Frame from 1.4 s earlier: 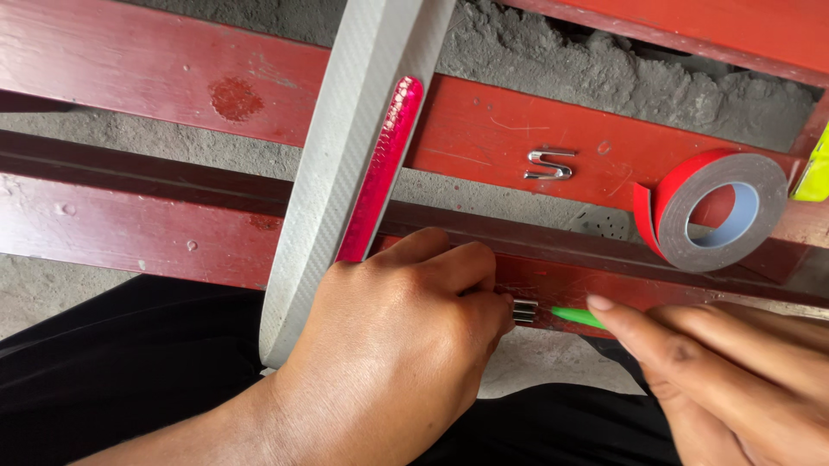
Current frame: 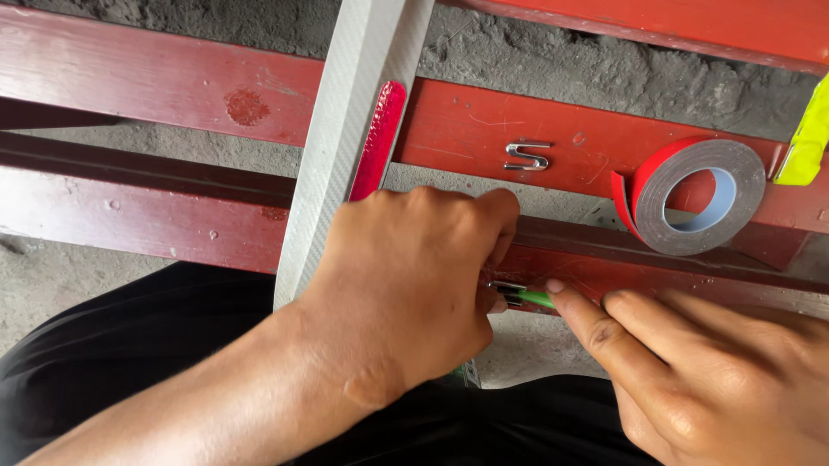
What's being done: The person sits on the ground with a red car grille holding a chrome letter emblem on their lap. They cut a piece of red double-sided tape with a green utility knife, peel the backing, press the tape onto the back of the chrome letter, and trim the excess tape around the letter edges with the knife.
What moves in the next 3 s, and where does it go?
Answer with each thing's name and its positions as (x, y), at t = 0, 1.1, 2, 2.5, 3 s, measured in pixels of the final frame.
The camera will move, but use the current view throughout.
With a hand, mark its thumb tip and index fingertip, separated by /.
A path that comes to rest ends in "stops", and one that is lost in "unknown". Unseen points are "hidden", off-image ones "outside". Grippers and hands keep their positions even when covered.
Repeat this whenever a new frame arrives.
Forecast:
green utility knife: (541, 299) (538, 313) (547, 317) (559, 322) (587, 332)
left hand: (485, 304)/(480, 258) (464, 316)/(489, 292) (476, 311)/(496, 292) (479, 310)/(493, 292) (472, 314)/(491, 292)
right hand: (641, 358)/(569, 292) (626, 358)/(569, 299) (640, 361)/(578, 304) (641, 355)/(585, 310) (657, 356)/(611, 321)

